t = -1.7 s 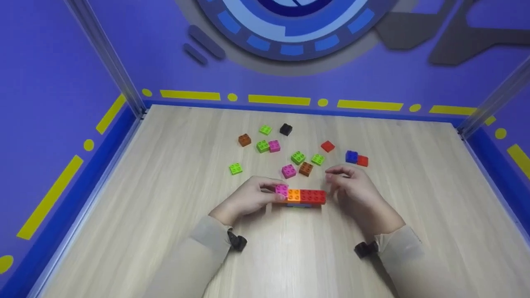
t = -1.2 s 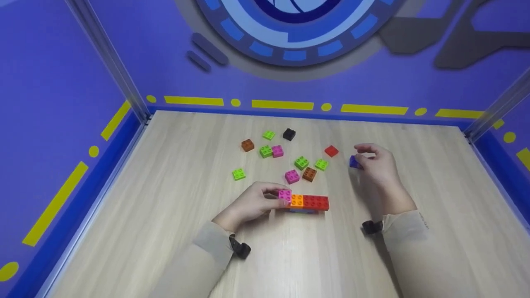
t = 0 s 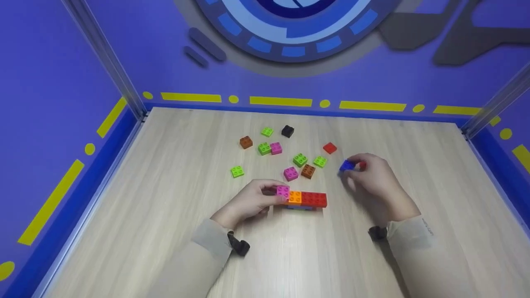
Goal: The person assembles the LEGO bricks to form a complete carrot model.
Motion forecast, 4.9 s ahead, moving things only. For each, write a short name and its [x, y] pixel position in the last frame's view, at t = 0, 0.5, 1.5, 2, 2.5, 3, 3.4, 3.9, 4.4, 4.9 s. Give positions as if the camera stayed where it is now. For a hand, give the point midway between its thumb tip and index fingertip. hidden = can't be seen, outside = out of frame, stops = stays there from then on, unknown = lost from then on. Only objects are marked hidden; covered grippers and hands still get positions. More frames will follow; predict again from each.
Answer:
blue LEGO brick: [347, 166] [343, 177] [324, 194] stops
left hand: [291, 197] [291, 197] [291, 197] [291, 196] [291, 196] [291, 197] [287, 184] [287, 168] [294, 173] [293, 174]
right hand: [349, 169] [344, 182] [325, 200] stops

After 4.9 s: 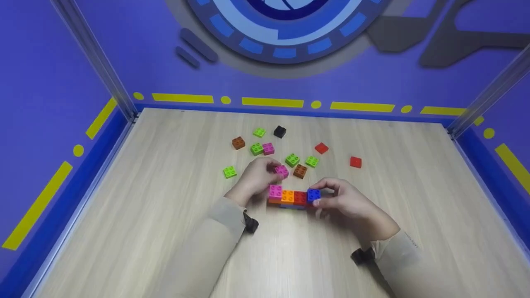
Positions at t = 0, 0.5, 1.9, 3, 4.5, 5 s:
pink LEGO brick: [282, 171] [280, 168] [288, 193] stops
left hand: [285, 173] [283, 170] [292, 196] stops
right hand: [314, 200] [314, 200] [314, 200] [313, 199] [310, 156] [298, 156]

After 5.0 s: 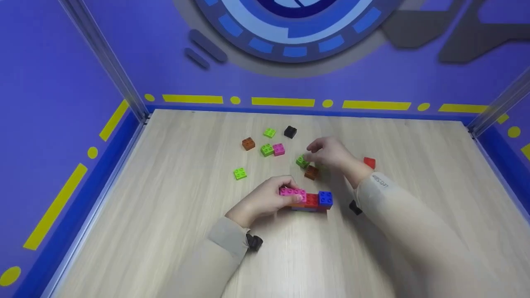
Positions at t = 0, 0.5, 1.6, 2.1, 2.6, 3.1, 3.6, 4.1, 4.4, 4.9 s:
lime green LEGO brick: [302, 161] [302, 160] [319, 174] [314, 190] [314, 194] stops
right hand: [309, 157] [306, 164] [323, 178] [319, 192] [318, 196] stops

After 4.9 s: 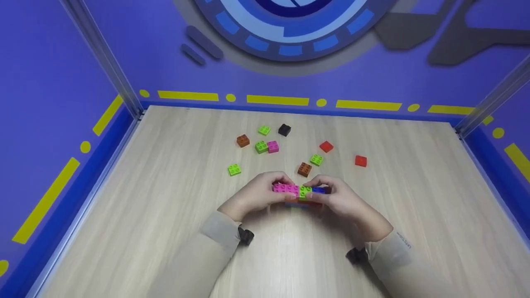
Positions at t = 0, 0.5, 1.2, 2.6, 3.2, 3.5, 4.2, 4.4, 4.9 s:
brown LEGO brick: [243, 141] [243, 141] [243, 140] [255, 147] [267, 155] [275, 165] [286, 182] [287, 185] [288, 186]
left hand: [298, 195] [279, 170] [244, 139] [257, 150] [268, 160] [278, 168] [289, 185] [289, 187] [293, 188]

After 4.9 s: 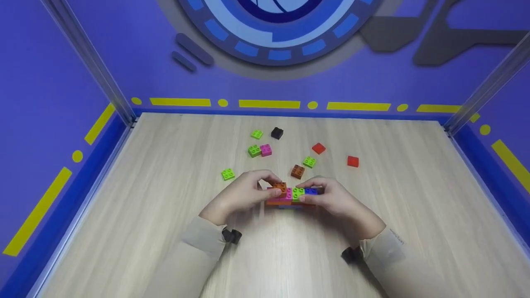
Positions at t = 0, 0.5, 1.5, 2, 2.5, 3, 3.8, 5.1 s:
right hand: [302, 196] [302, 196] [301, 196] [302, 196] [302, 196] [307, 186] [306, 170] [303, 168]

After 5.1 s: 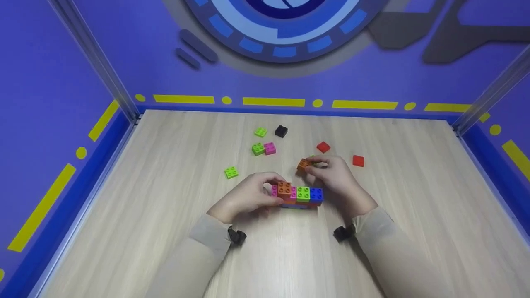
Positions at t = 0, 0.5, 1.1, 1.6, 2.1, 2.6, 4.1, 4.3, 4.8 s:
brown LEGO brick: [304, 166] [307, 162] [312, 172] [310, 185] [310, 189] stops
right hand: [307, 167] [312, 165] [317, 174] [316, 186] [315, 192] [314, 196] [313, 193] stops

